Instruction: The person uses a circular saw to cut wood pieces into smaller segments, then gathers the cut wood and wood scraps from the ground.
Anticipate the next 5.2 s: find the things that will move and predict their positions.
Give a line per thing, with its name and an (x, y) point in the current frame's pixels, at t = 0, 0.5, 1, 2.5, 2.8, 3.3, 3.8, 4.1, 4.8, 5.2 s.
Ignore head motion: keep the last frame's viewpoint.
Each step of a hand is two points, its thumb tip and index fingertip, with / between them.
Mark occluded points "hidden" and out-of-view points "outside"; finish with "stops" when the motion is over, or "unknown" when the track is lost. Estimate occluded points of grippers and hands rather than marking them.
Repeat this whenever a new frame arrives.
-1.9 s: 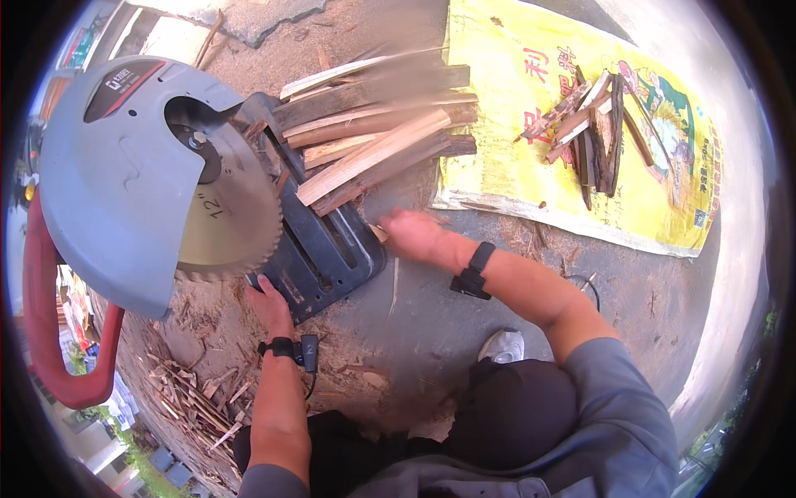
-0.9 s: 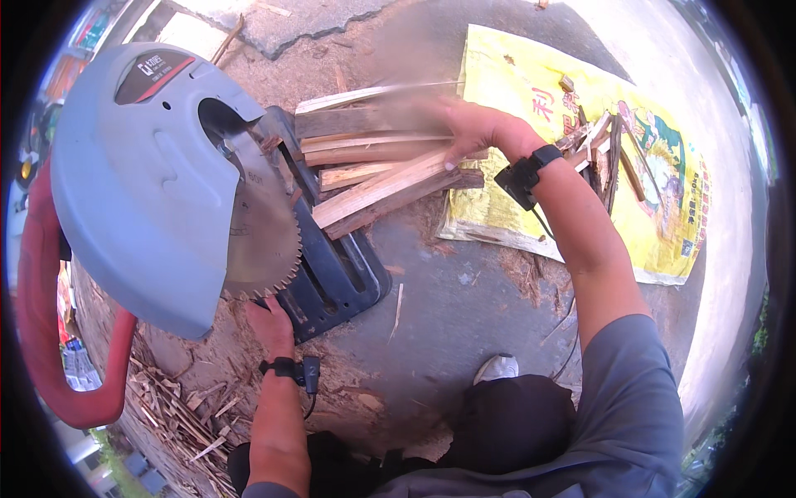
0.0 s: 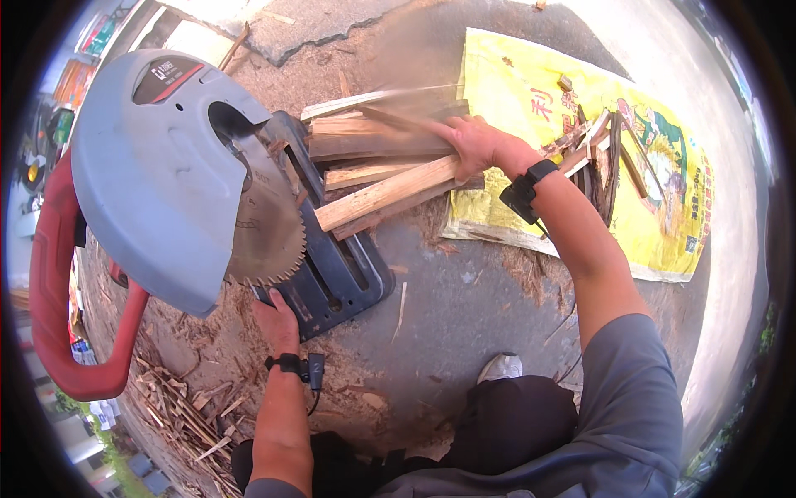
bunch of brown cut wood slats: (396, 134) (399, 154) (474, 164) (561, 136) stops
bunch of pale cut wood pieces: (386, 193) (386, 193) (386, 193) (440, 220) (405, 166) (407, 182) (503, 184) (610, 139) (609, 153) (609, 153)
bunch of bark-covered cut wood pieces: (398, 208) (398, 208) (398, 208) (398, 208) (398, 208) (398, 208) (398, 208) (398, 208) (398, 227) (394, 216)
right hand: (461, 170)/(425, 121) (460, 193)/(425, 138) (503, 243)/(511, 180) (493, 224)/(485, 198) (461, 204)/(446, 154) (460, 231)/(437, 172) (520, 261)/(527, 199) (600, 173)/(608, 147) (419, 270)/(426, 214) (417, 256)/(424, 210)

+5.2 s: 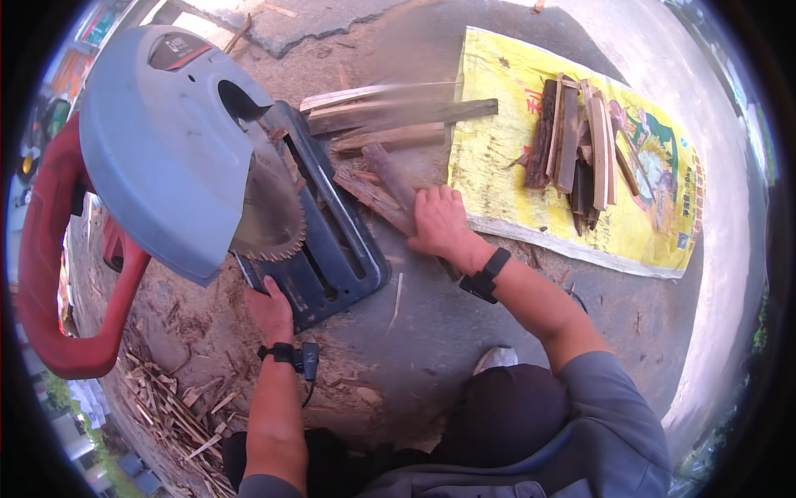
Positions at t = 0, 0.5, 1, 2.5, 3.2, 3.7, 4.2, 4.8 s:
bunch of bark-covered cut wood pieces: (392, 205) (381, 192) (539, 134) (586, 140) stops
bunch of dark cut wood slats: (392, 124) (392, 124) (392, 124) (368, 125) (493, 30) (634, 145) (627, 142) (627, 142)
left hand: (265, 276)/(254, 287) (266, 275)/(255, 286) (265, 277)/(254, 285) (270, 310)/(255, 316) (261, 291)/(250, 299) (260, 282)/(251, 293) (259, 297)/(247, 307) (274, 329)/(266, 328)
right hand: (413, 246)/(421, 200) (400, 223)/(402, 170) (514, 166)/(533, 142) (413, 142)/(393, 108) (467, 77)/(484, 36) (625, 176)/(652, 165) (599, 144)/(613, 122) (394, 106)/(391, 92)

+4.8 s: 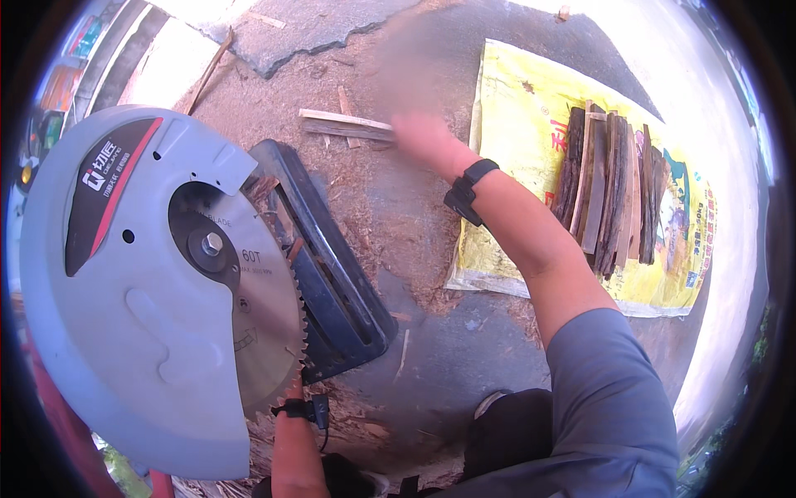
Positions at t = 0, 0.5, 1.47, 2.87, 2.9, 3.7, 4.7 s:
thin pale and dark wood strips: (354, 126) (327, 97) (649, 177) hidden hidden hidden hidden
left hand: (282, 358)/(274, 357) (284, 371)/(281, 364) (272, 330)/(259, 322) outside outside unknown
right hand: (399, 136)/(396, 118) (352, 134)/(361, 126) (631, 210)/(640, 206) (441, 304)/(427, 299) (440, 302)/(426, 298) (427, 306)/(421, 300) (582, 284)/(588, 270)

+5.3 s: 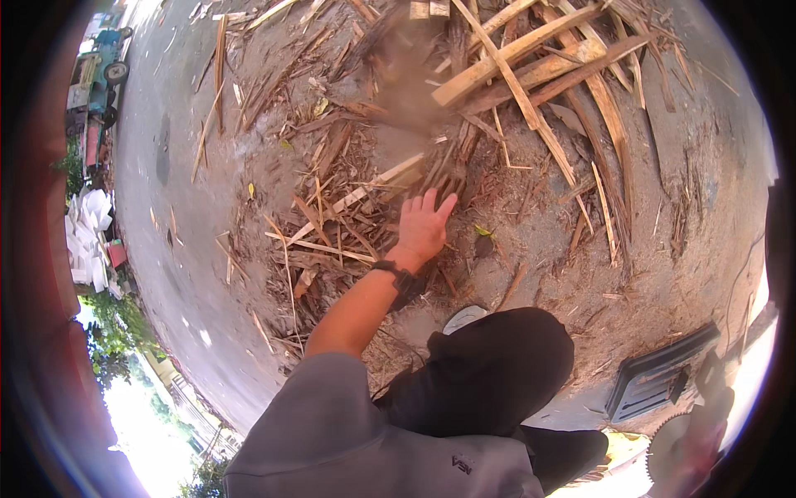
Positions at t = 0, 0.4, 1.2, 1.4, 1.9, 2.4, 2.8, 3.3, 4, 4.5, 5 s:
flat tan wood stick: (361, 194) (361, 194) (346, 210) (214, 231) hidden hidden hidden hidden hidden hidden hidden
long thin wood strips: hidden hidden hidden (261, 227) (295, 245) (275, 234) (295, 206) (284, 226) (277, 108) (224, 246) (91, 273)
left hand: (438, 229)/(444, 192) (369, 250)/(366, 226) (336, 212)/(336, 209) (229, 224)/(236, 223) (294, 274)/(287, 271) (278, 255)/(275, 257) (303, 229)/(303, 238) (295, 232)/(299, 237) (273, 150)/(272, 141) (227, 296)/(225, 302) (97, 334)/(83, 329)
right hand: (602, 396)/(603, 391) (629, 370)/(631, 361) (635, 188)/(623, 172) (628, 151)/(613, 136) (623, 173)/(612, 167) (593, 158)/(582, 150) (595, 170)/(584, 161) (600, 162)/(591, 159) (474, 123)/(458, 111) outside (574, 11)/outside

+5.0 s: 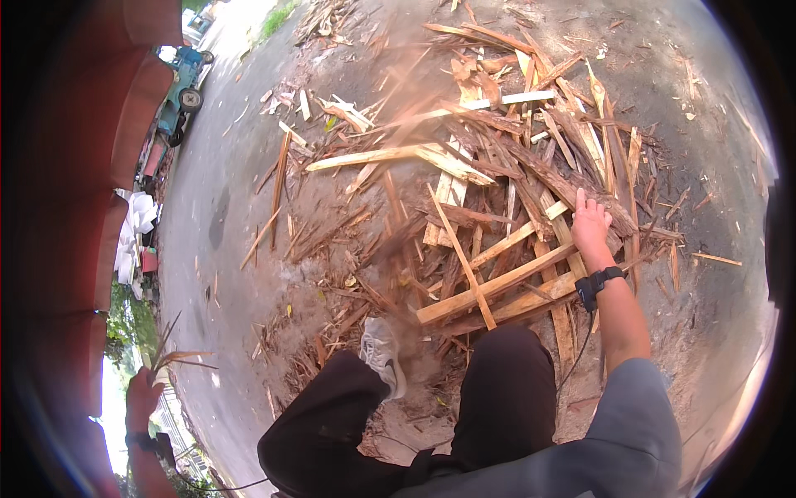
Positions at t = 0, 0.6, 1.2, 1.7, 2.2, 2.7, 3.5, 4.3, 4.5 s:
long thin wood strips: (164, 351) (410, 120) (435, 199) (446, 206) (457, 228) (462, 245) (428, 237) (413, 228) (411, 252)
bundle of long wood scraps and bark: (516, 243) (523, 209) (497, 239) (507, 246) (494, 236) (493, 239) (458, 236) (465, 258) (467, 253)
left hand: (161, 387)/(149, 380) (424, 130)/(420, 131) (446, 160)/(423, 162) (461, 188)/(459, 181) (463, 197)/(458, 190) (470, 237)/(478, 219) (434, 254)/(444, 256) (416, 268)/(424, 249) (415, 249)/(422, 233)
right hand: (579, 216)/(580, 190) (550, 259)/(560, 241) (521, 294)/(541, 283) (548, 297)/(565, 299) (497, 248)/(533, 230) (488, 267)/(524, 243) (451, 271)/(473, 235) (487, 273)/(500, 251) (494, 270)/(507, 252)

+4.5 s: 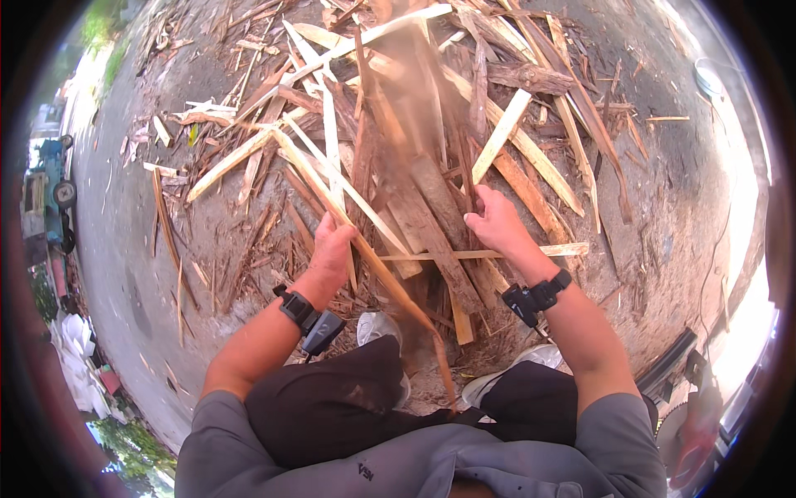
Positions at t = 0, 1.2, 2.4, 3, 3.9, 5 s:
long thin wood strips: (352, 234) (371, 243) hidden hidden hidden hidden
bundle of long wood scraps and bark: (420, 205) (416, 212) (407, 205) (402, 193) (581, 171) (692, 289)
left hand: (357, 229)/(356, 206) (384, 213)/(370, 202) (380, 222)/(367, 203) (397, 228)/(407, 217) (564, 283)/(575, 246) (592, 427)/(635, 378)
right hand: (465, 211)/(468, 184) (462, 231)/(484, 190) (482, 194)/(495, 185) (444, 232)/(452, 187) (613, 304)/(638, 223) (591, 450)/(647, 362)

